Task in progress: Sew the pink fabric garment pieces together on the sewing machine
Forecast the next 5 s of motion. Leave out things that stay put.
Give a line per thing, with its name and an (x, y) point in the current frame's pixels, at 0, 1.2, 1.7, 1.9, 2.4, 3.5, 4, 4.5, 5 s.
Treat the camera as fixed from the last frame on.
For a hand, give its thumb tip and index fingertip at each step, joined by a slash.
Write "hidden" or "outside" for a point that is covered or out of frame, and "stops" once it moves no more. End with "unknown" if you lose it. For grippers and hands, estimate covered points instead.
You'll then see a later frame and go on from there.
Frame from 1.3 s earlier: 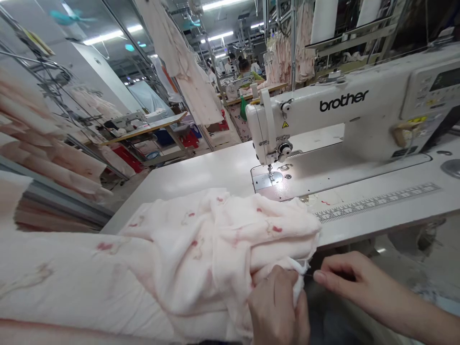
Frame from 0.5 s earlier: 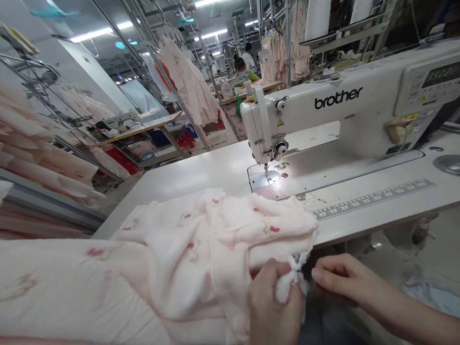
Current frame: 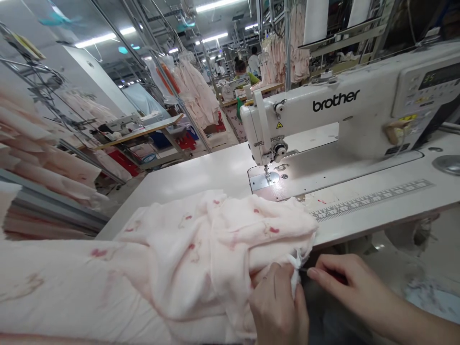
red and black thread snips: (321, 274) (314, 251) (321, 260) (319, 255) (326, 275) (329, 287) (344, 284) (313, 252) (313, 261)
left hand: (288, 278)/(296, 272) (298, 286)/(304, 289) (295, 281)/(294, 283) (288, 279)/(291, 282) (289, 284)/(297, 284) (295, 289)/(305, 291) (289, 285)/(302, 282) (293, 281)/(294, 291) (307, 287)/(305, 315)
right hand: (307, 270)/(333, 292) (296, 257)/(313, 274) (301, 261)/(321, 276) (312, 263)/(321, 277) (325, 273)/(343, 298) (319, 272)/(346, 309) (333, 285)/(362, 290) (296, 258)/(315, 272) (299, 280)/(312, 293)

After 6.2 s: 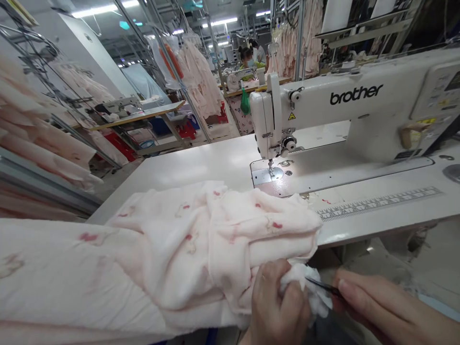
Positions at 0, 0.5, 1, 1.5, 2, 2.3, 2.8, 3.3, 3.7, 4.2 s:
red and black thread snips: (333, 290) (334, 289) (332, 287) (330, 283) (338, 287) (337, 292) (329, 260) (330, 280) (324, 262) (328, 297)
left hand: (290, 286)/(298, 295) (292, 288)/(301, 300) (293, 287)/(302, 299) (297, 287)/(306, 296) (299, 287)/(309, 298) (302, 292)/(309, 310) (294, 292)/(304, 308) (292, 288)/(297, 299) (294, 285)/(300, 289) (286, 284)/(296, 281)
right hand: (333, 284)/(353, 324) (333, 280)/(342, 317) (331, 283)/(356, 316) (327, 281)/(341, 304) (320, 283)/(351, 308) (329, 270)/(350, 319) (305, 269)/(319, 284) (308, 276)/(321, 293) (309, 267)/(319, 280) (331, 285)/(343, 330)

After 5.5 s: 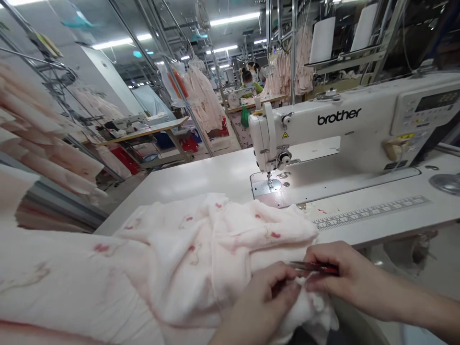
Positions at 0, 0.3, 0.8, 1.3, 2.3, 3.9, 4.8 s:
pink fleece garment with white trim: (203, 266) (201, 265) (202, 265) (199, 278) (200, 272) (200, 274) (195, 279)
red and black thread snips: (318, 268) (343, 188) (354, 179) stops
left hand: (300, 288)/(308, 284) (287, 278)/(286, 282) (288, 262)/(289, 260) (302, 289)/(296, 293) (294, 277)/(290, 286) (285, 273)/(294, 278) (262, 278)/(267, 278)
right hand: (309, 289)/(321, 287) (329, 192)/(336, 197) (313, 265)/(316, 280) (308, 281)/(301, 282) (290, 268)/(299, 279) (313, 255)/(325, 271) (360, 188)/(360, 191)

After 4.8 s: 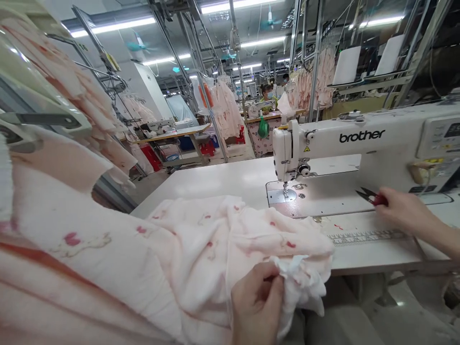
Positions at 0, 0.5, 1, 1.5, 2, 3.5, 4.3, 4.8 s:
pink fleece garment with white trim: (219, 265) (220, 244) (201, 243) (206, 240) (209, 234) (217, 224) (220, 227) (222, 225)
red and black thread snips: (376, 199) (276, 143) (287, 202) (299, 209) (302, 200) (308, 224) (326, 209) (329, 210)
left hand: (278, 277)/(284, 277) (237, 163)/(241, 161) (261, 212)/(263, 220) (271, 217)/(271, 225) (278, 217)/(277, 222) (290, 226)/(291, 234) (292, 225)/(287, 234) (297, 228)/(292, 237)
right hand: (383, 206)/(383, 209) (250, 161)/(256, 167) (271, 215)/(273, 218) (280, 217)/(283, 224) (283, 212)/(299, 221) (305, 222)/(304, 242) (305, 221)/(304, 224) (309, 218)/(315, 230)

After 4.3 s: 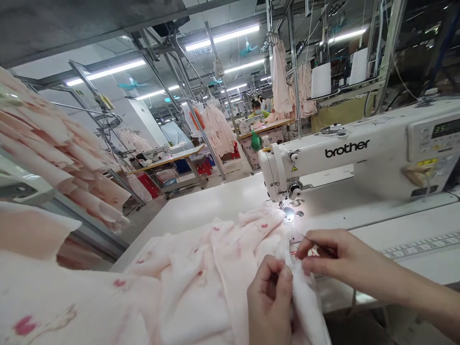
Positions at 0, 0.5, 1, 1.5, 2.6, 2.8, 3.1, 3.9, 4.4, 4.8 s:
pink fleece garment with white trim: (206, 284) (205, 288) (203, 296) (202, 304) (203, 299) (204, 298) (205, 297) (208, 294) (205, 297) (204, 301)
red and black thread snips: (322, 249) (325, 255) (329, 259) (331, 269) (326, 300) (327, 298) (326, 295) (334, 275) (331, 269) (332, 289)
left hand: (289, 268)/(286, 277) (293, 279)/(290, 286) (302, 297)/(306, 301) (307, 293)/(301, 301) (301, 297)/(300, 295) (300, 300)/(303, 298) (298, 304)/(308, 298) (320, 303)/(325, 312) (304, 299)/(299, 294) (311, 300)/(310, 310)
right hand: (303, 261)/(303, 263) (305, 263)/(316, 272) (309, 268)/(315, 277) (308, 281)/(318, 286) (326, 299)/(343, 333) (328, 299)/(345, 330) (319, 293)/(339, 317) (310, 289)/(335, 306) (317, 276)/(321, 289) (319, 300)/(327, 309)

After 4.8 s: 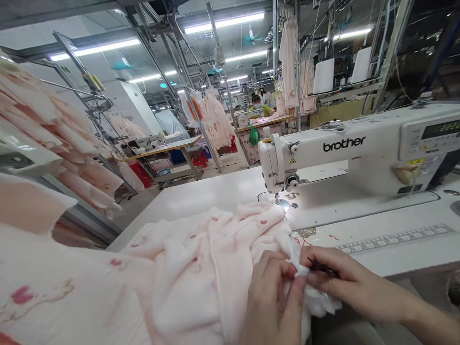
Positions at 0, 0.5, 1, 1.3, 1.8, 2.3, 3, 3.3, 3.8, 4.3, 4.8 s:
pink fleece garment with white trim: (202, 276) (202, 274) (203, 275) (204, 273) (205, 272) (207, 272) (208, 274) (206, 277) (202, 284) (202, 286) (200, 287)
red and black thread snips: (321, 267) (314, 247) (323, 284) (323, 285) (323, 283) (323, 285) (318, 263) (320, 279) (324, 268) (322, 284) (321, 274)
left hand: (301, 277)/(300, 286) (295, 271)/(291, 278) (299, 274)/(300, 285) (298, 273)/(302, 282) (295, 281)/(304, 281) (301, 289)/(316, 285) (296, 281)/(297, 288) (308, 292)/(304, 306) (288, 289)/(288, 303) (307, 303)/(307, 319) (290, 300)/(294, 312)
right hand: (308, 277)/(315, 285) (306, 253)/(306, 264) (319, 273)/(326, 314) (321, 272)/(328, 316) (318, 271)/(323, 307) (310, 280)/(336, 297) (301, 277)/(315, 281) (306, 285)/(319, 297) (305, 271)/(313, 289) (300, 303)/(322, 317) (296, 279)/(324, 308)

